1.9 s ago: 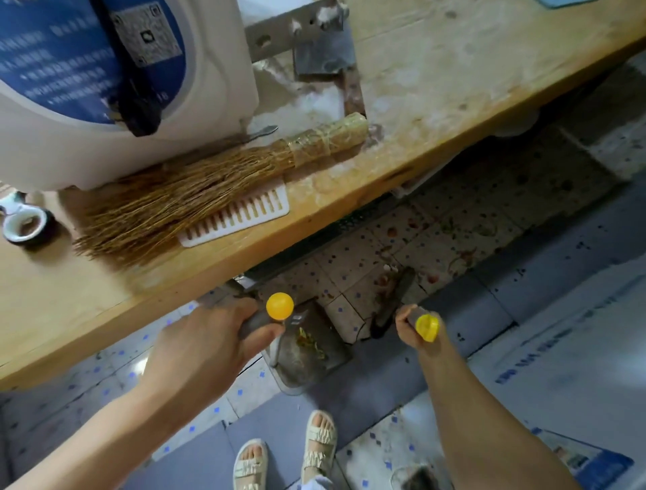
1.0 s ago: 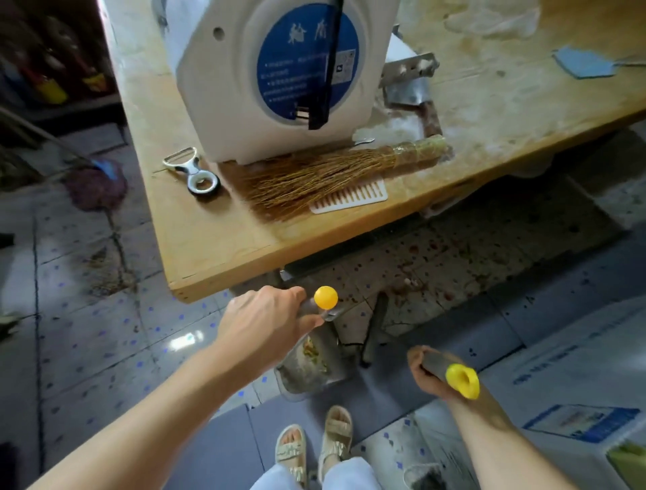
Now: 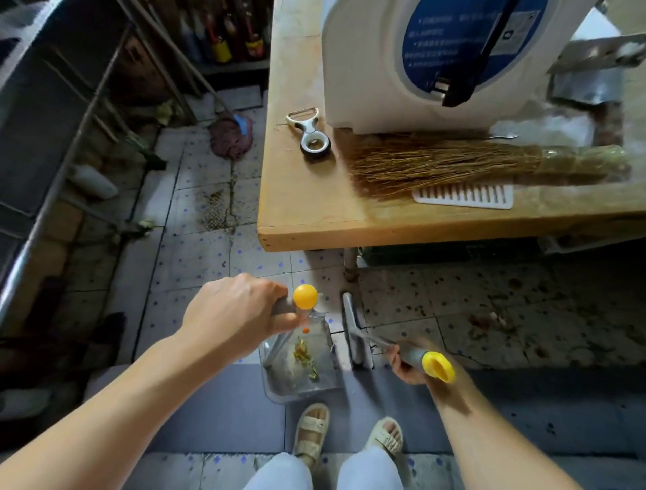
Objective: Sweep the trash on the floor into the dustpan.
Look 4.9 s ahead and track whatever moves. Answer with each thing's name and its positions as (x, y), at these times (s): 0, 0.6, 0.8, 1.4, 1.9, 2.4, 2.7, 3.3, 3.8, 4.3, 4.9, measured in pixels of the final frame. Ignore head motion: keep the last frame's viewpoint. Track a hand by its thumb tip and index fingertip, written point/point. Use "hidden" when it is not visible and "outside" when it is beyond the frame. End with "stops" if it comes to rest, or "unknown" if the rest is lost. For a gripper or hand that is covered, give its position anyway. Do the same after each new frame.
gray dustpan with yellow-knobbed handle: (301, 352) (406, 347) (469, 345) (497, 349) (477, 343) (612, 312) outside outside outside outside outside
broom with gray and yellow handle: (384, 343) (497, 345) (535, 345) (555, 355) (561, 365) (619, 356) outside outside outside outside outside
pile of reddish food scraps: (510, 328) (510, 328) (510, 328) (510, 328) (510, 328) (545, 330) (574, 318) (586, 333) (572, 321) (567, 312) (599, 338)
left hand: (313, 314)/(269, 304) (412, 310)/(369, 300) (476, 310)/(429, 300) (505, 297)/(455, 285) (518, 304)/(466, 280) (636, 281)/(576, 264) outside/(637, 257) outside outside outside outside

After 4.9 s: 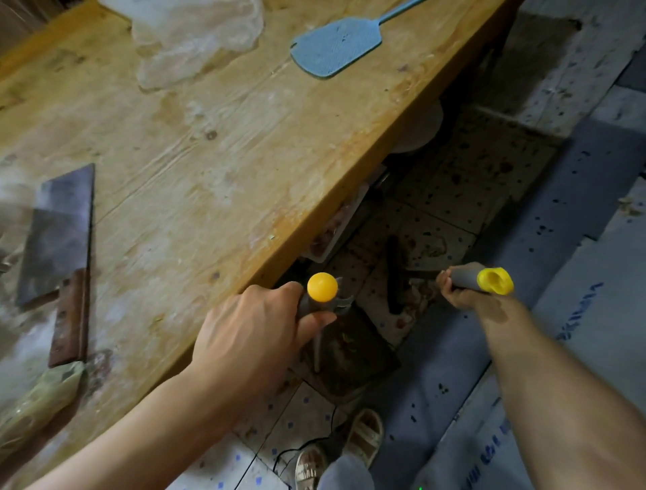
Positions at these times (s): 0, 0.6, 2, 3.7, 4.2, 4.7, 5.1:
gray dustpan with yellow-knobbed handle: (341, 346) (356, 339) (333, 364) (389, 259) (455, 204) (481, 167) (474, 145)
broom with gray and yellow handle: (430, 275) (450, 332) (463, 396) hidden (496, 225) (506, 222) (508, 173)
pile of reddish food scraps: (416, 278) (423, 275) (414, 261) hidden (441, 226) (447, 223) (444, 214)
left hand: (337, 317)/(302, 308) (356, 300)/(318, 296) (366, 310)/(335, 287) (408, 227)/(373, 216) (471, 164)/(429, 164) (502, 125)/(458, 129) (495, 109)/(457, 113)
right hand: (448, 278)/(444, 279) (450, 340)/(464, 348) (473, 403)/(461, 408) unknown

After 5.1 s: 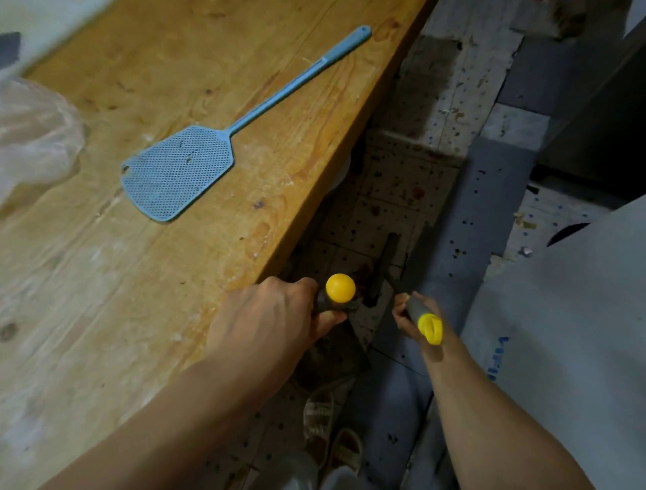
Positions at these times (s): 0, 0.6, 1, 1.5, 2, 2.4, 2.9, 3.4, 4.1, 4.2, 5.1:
gray dustpan with yellow-knobbed handle: (333, 352) (327, 312) (351, 305) (311, 342) (326, 324) (373, 274) (371, 294) (284, 420) (257, 432) (265, 423) (275, 409)
broom with gray and yellow handle: (399, 289) (412, 283) (410, 266) (367, 294) (384, 277) (408, 243) (413, 252) (380, 326) (360, 315) (368, 305) (364, 305)
pile of reddish food scraps: (358, 286) (355, 275) (354, 278) (356, 278) (357, 277) (373, 253) (383, 245) stops
left hand: (348, 309)/(315, 290) (339, 265)/(299, 262) (347, 243)/(306, 258) (307, 281)/(271, 294) (325, 276)/(285, 289) (364, 231)/(324, 245) (365, 243)/(326, 258) (284, 363)/(248, 355) (252, 380)/(217, 380) (255, 373)/(223, 372) (265, 361)/(232, 358)
right hand: (402, 290)/(401, 292) (425, 289)/(425, 295) (417, 261)/(427, 268) (380, 289)/(383, 300) (396, 274)/(397, 279) (415, 242)/(416, 247) (424, 253)/(425, 260) (396, 321)/(395, 336) (373, 310)/(371, 318) (378, 303)/(376, 309) (375, 305)/(373, 315)

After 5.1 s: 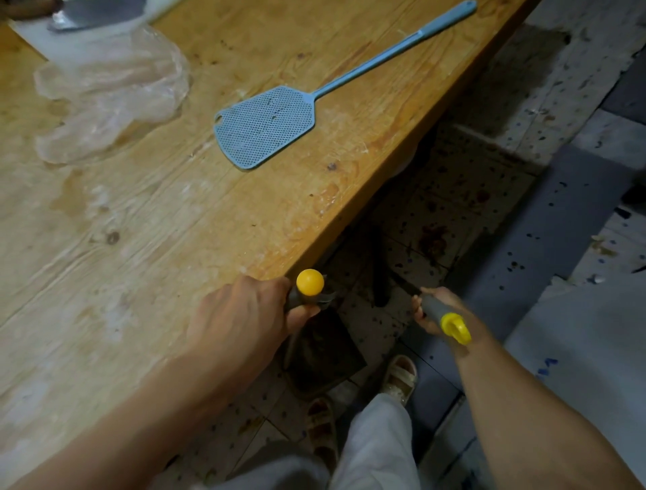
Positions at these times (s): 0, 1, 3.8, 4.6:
gray dustpan with yellow-knobbed handle: (320, 348) (350, 319) (287, 381) (277, 407)
broom with gray and yellow handle: (409, 288) (432, 325) (360, 372) (360, 380)
left hand: (319, 303)/(288, 296) (351, 269)/(318, 271) (283, 336)/(259, 328) (274, 360)/(247, 354)
right hand: (420, 291)/(417, 299) (439, 336)/(440, 338) (348, 379)/(355, 380) (349, 404)/(359, 403)

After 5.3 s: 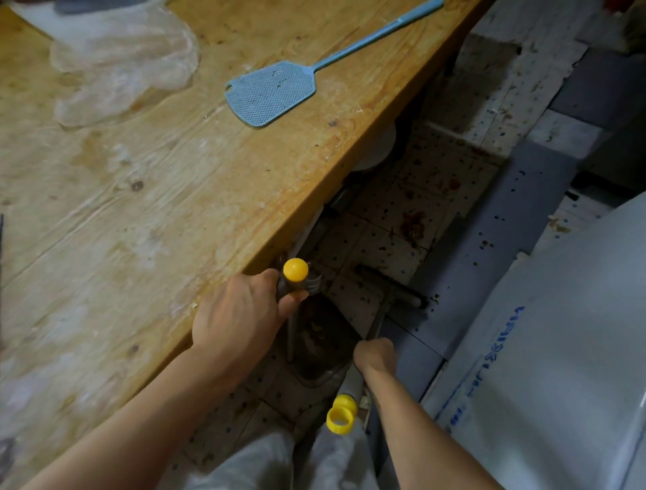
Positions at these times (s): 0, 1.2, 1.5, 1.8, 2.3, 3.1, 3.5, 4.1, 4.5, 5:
gray dustpan with yellow-knobbed handle: (319, 333) (300, 339) (325, 322) (324, 329) (338, 312) (402, 187) (405, 146) (464, 89) (488, 71) (466, 63)
broom with gray and yellow handle: (376, 325) (375, 317) (399, 304) (385, 326) (384, 318) (425, 250) (427, 220) (473, 158) (488, 143) (473, 163)
pile of reddish food scraps: (412, 226) (412, 226) (412, 226) (412, 226) (412, 226) (412, 226) (412, 226) (436, 184) (475, 119) (509, 9)
left hand: (306, 294)/(278, 292) (293, 310)/(269, 302) (316, 289)/(290, 284) (325, 282)/(295, 280) (342, 265)/(311, 264) (405, 151)/(374, 153) (417, 115)/(388, 120) (464, 62)/(429, 78) (484, 42)/(452, 59) (467, 40)/(436, 52)
right hand: (370, 348)/(376, 348) (363, 338)/(366, 343) (388, 321)/(393, 329) (374, 342)/(374, 350) (394, 334)/(391, 333) (439, 254)/(439, 258) (438, 220)/(436, 222) (481, 158)/(484, 157) (492, 145)/(494, 143) (483, 163)/(484, 160)

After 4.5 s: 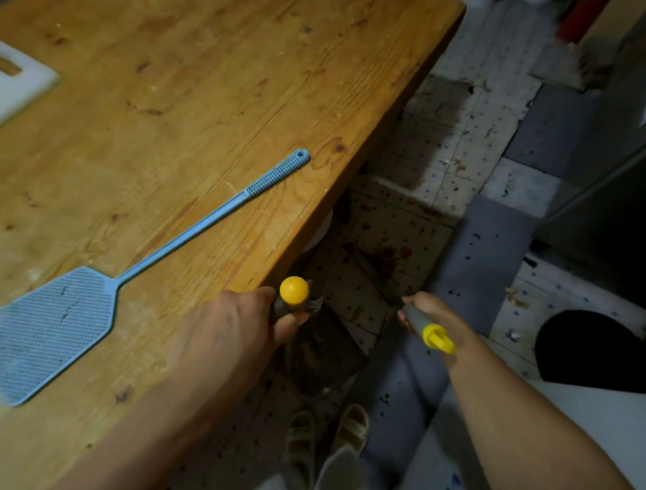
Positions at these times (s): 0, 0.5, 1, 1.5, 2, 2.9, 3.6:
gray dustpan with yellow-knobbed handle: (319, 346) (267, 367) (298, 311) (334, 265) (372, 244) (392, 202) (401, 161)
broom with gray and yellow handle: (396, 300) (372, 341) (395, 285) (409, 260) (429, 246) (416, 226) (452, 207)
pile of reddish food scraps: (383, 262) (333, 271) (376, 242) (415, 208) (421, 208) (421, 208) (433, 183)
left hand: (306, 311)/(280, 305) (266, 332)/(236, 327) (292, 289)/(262, 289) (323, 241)/(300, 246) (364, 216)/(330, 225) (392, 170)/(356, 180) (409, 135)/(379, 137)
right hand: (402, 300)/(401, 306) (386, 337)/(381, 345) (402, 288)/(401, 295) (421, 261)/(419, 267) (439, 244)/(438, 243) (430, 221)/(428, 223) (464, 209)/(461, 209)

